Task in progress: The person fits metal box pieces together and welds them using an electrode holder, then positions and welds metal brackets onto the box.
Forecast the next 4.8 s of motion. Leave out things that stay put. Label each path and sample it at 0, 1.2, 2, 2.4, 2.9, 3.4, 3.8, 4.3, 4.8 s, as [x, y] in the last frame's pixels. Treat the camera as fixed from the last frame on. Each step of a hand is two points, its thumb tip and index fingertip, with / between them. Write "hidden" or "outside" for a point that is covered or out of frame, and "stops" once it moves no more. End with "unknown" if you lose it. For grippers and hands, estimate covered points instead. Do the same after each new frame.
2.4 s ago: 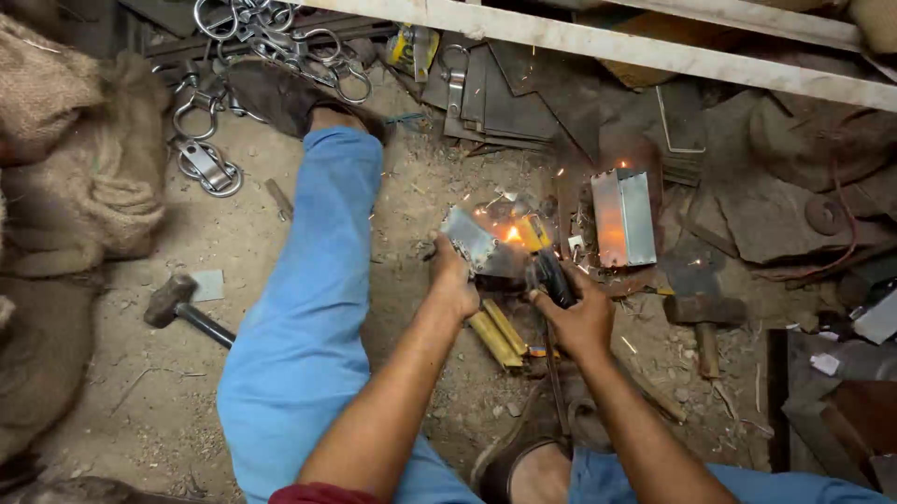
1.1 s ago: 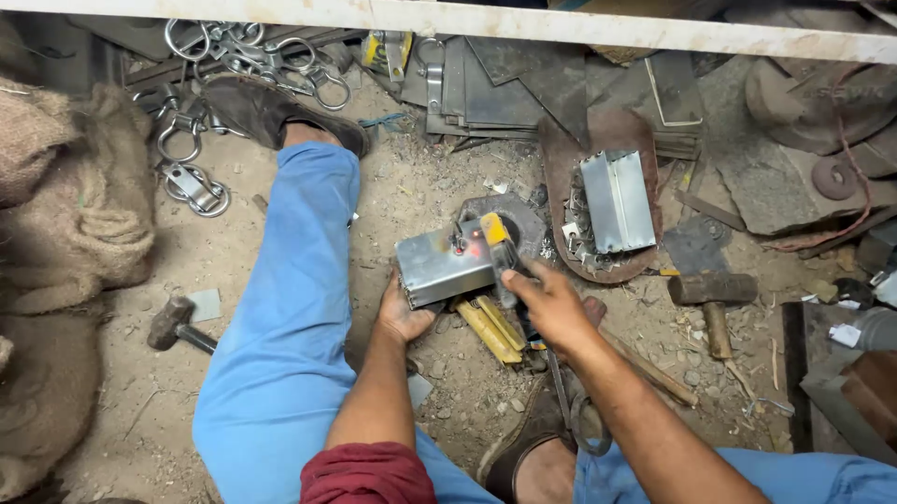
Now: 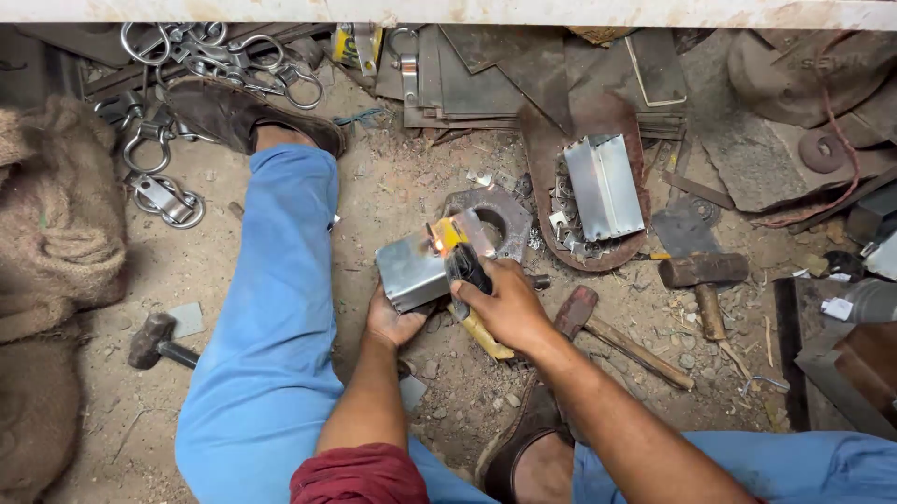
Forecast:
metal box with welded tab: [423, 266] [426, 267] [417, 268] [420, 267] [431, 266] [431, 259] [451, 247] [543, 220] [591, 271]
yellow and black electrode holder: [461, 258] [489, 238] [455, 256] [451, 257] [492, 226] [619, 279] [663, 284] [677, 273] [678, 271]
left hand: [388, 267]/[416, 260] [389, 271]/[413, 263] [394, 272]/[419, 264] [393, 277]/[414, 266] [390, 275]/[415, 266] [392, 271]/[413, 264] [386, 248]/[422, 239] [457, 214]/[505, 187] [495, 232]/[554, 217]
right hand: [456, 286]/[468, 270] [485, 259]/[489, 244] [446, 286]/[467, 263] [443, 288]/[452, 265] [491, 256]/[501, 241] [624, 304]/[627, 269] [666, 303]/[666, 274] [682, 287]/[680, 264] [688, 278]/[681, 260]

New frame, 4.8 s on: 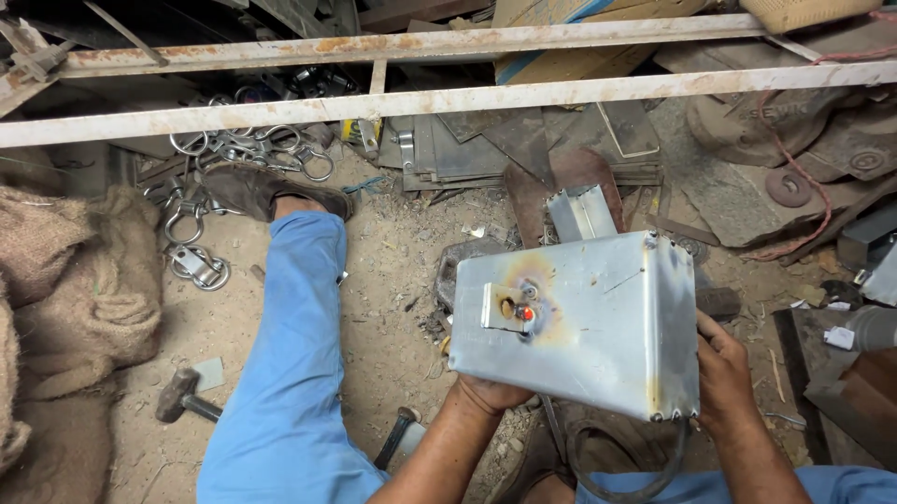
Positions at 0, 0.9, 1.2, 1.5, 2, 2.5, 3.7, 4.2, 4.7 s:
metal box with welded tab: [575, 325] [527, 292] [473, 286] [482, 278] [465, 280] [471, 269] [440, 273] [480, 275] [480, 275]
yellow and black electrode holder: [673, 320] [675, 317] [682, 326] [676, 266] [691, 249] [730, 298] [723, 306] [736, 316] [740, 310]
black glove: hidden hidden hidden hidden hidden [417, 287] [377, 272] [391, 279] [385, 316]
left hand: [483, 290]/[536, 274] [442, 274]/[492, 262] [400, 270]/[437, 268] [420, 264]/[455, 268] [395, 275]/[408, 294] [408, 260]/[417, 276] [381, 273]/[391, 285] [362, 275]/[375, 285] [373, 308]/[360, 286]
right hand: [683, 327]/[677, 309] [684, 330]/[669, 322] [684, 338]/[678, 341] [672, 285]/[694, 288] [688, 275]/[712, 269] [715, 325]/[733, 311] [710, 329]/[723, 319] [717, 333]/[720, 325] [736, 321]/[727, 321]

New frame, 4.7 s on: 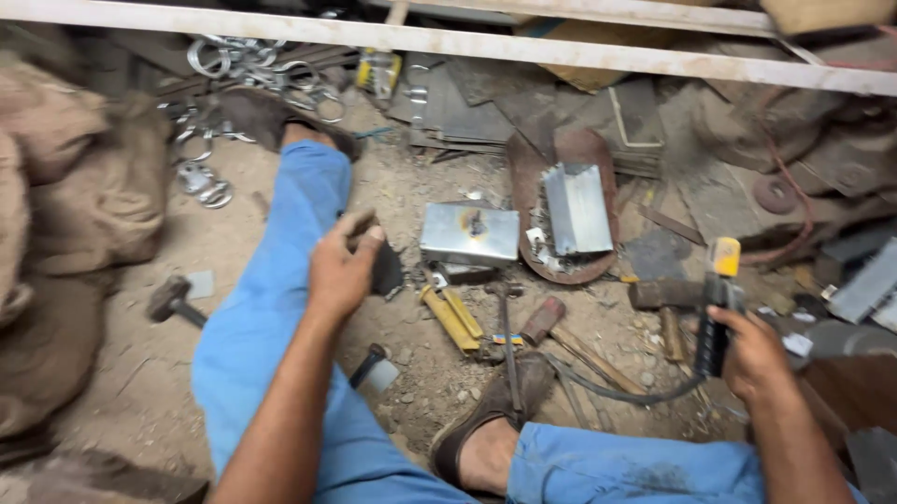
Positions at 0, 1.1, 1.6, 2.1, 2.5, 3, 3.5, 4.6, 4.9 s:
yellow and black electrode holder: [719, 301] [692, 305] [688, 306] [692, 304] [707, 294] [726, 296] [724, 301] [641, 302] [640, 300]
left hand: [376, 233]/[368, 212] [340, 94]/[340, 72] [357, 98]/[359, 73] [376, 149]/[382, 120] [535, 315]/[541, 298] [599, 304]/[599, 306] [615, 293]/[619, 288] [618, 246]/[617, 240] [617, 252]/[617, 243]
right hand: [713, 310]/[705, 311] [684, 315]/[683, 313] [679, 313]/[678, 312] [684, 306]/[681, 305] [701, 299]/[698, 298] [712, 303]/[709, 304] [717, 309]/[708, 305] [635, 309]/[626, 309] [630, 309]/[626, 306]

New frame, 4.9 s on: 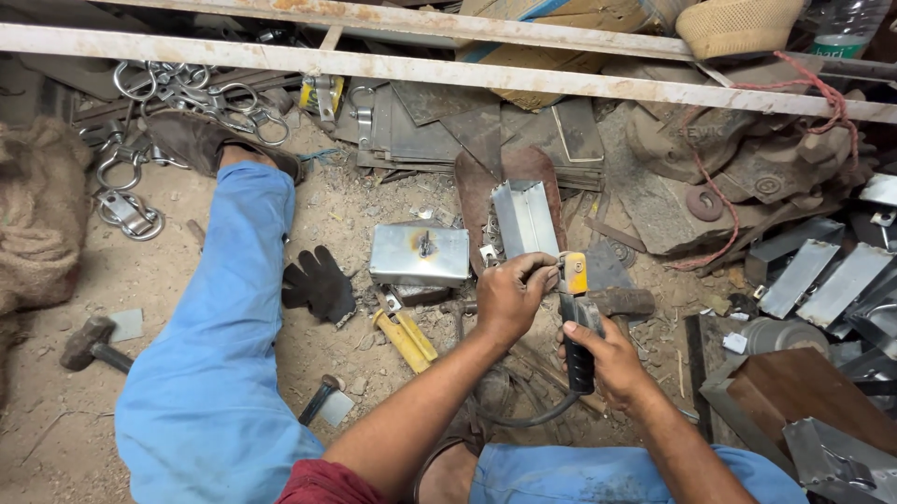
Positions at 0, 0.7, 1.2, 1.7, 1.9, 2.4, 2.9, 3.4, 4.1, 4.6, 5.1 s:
yellow and black electrode holder: [579, 315] [492, 269] [464, 251] [462, 255] [461, 254] [464, 258] [466, 255] [465, 253] [468, 266] stops
short welding rod stub: [552, 266] [477, 248] [431, 236] [426, 241] [425, 240] [427, 243] [428, 238] hidden hidden hidden hidden
left hand: [552, 270]/[551, 260] [335, 278]/[335, 269] [303, 241]/[307, 232] [299, 238]/[304, 231] [298, 238]/[303, 233] [296, 238]/[301, 232] [296, 241]/[301, 235] [299, 243]/[305, 237] [293, 238]/[299, 234] [291, 237]/[300, 235] [298, 239]/[304, 237]
right hand: [570, 324]/[566, 322] [486, 307]/[506, 270] [454, 290]/[477, 254] [453, 295]/[477, 251] [454, 294]/[476, 249] [455, 296]/[481, 255] [456, 298]/[479, 256] [456, 292]/[472, 246] [459, 296]/[474, 253] stops

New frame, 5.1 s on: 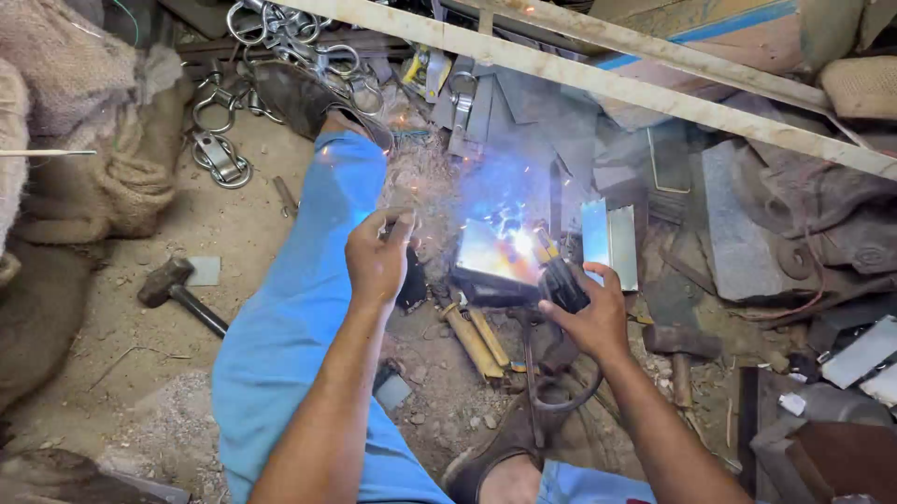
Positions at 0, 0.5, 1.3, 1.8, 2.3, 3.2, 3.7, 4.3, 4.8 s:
yellow and black electrode holder: [559, 274] [615, 286] [652, 360] [716, 355] [731, 367] [641, 372] [640, 380] [662, 372] [678, 375]
long welding rod: [45, 153] [45, 153] [45, 153] [45, 153] [45, 153] [517, 334] [514, 313] [544, 312] [581, 290]
left hand: [408, 220]/[411, 218] [409, 222]/[415, 221] [410, 226]/[414, 221] [74, 199]/[53, 203] [160, 208]/[150, 206] [565, 335]/[562, 325] [587, 327]/[562, 324] [594, 323]/[604, 306] [617, 301]/[644, 280]
right hand: [544, 308]/[573, 266] [598, 308]/[610, 285] [649, 388]/[671, 377] [697, 367]/[701, 359] [740, 370]/[708, 362] [641, 385]/[625, 379] [634, 389]/[624, 381] [648, 390]/[644, 375] [664, 389]/[661, 363]

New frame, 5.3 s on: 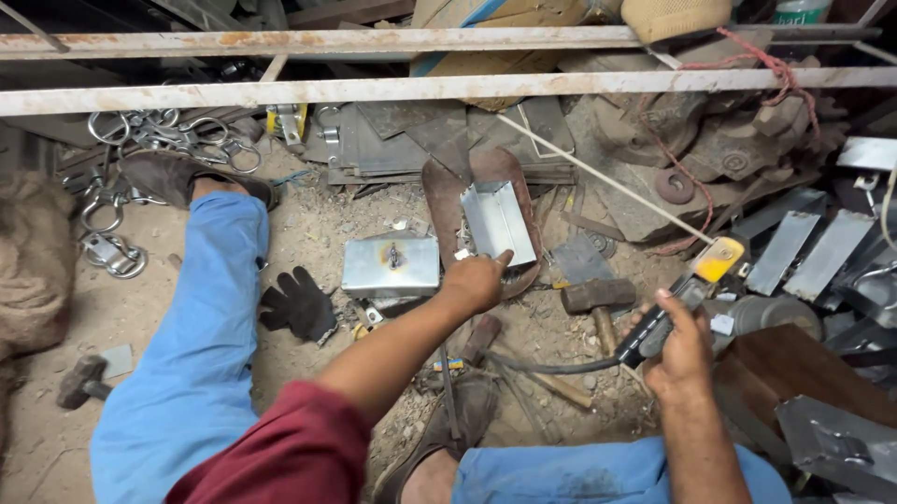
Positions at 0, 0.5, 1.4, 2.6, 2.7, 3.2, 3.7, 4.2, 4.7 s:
yellow and black electrode holder: [681, 300] [687, 303] [700, 302] [688, 295] [687, 294] [655, 305] [609, 329] [558, 366] [513, 387]
open metal box: [498, 224] [505, 225] [517, 184] stops
long welding rod: [604, 178] [619, 189] [645, 181] [632, 182] [627, 181] [560, 205] [490, 233] [438, 269] [385, 294]
small metal bracket: hidden hidden hidden [509, 245] [507, 249] [412, 318] [367, 300] stops
left hand: [494, 279]/[508, 253] [532, 270]/[524, 273] [527, 215]/[529, 204] [511, 242]/[512, 238] [507, 248]/[510, 243] [405, 314]/[409, 309] [362, 302]/[362, 300] [367, 309]/[370, 308] [360, 313]/[365, 314]
right hand: [662, 293]/[661, 297] [668, 295]/[669, 295] [675, 294]/[684, 292] [663, 290]/[676, 282] [663, 290]/[675, 284] [649, 301]/[646, 301] [593, 346]/[596, 308] [530, 394]/[551, 349] [475, 422]/[516, 370]

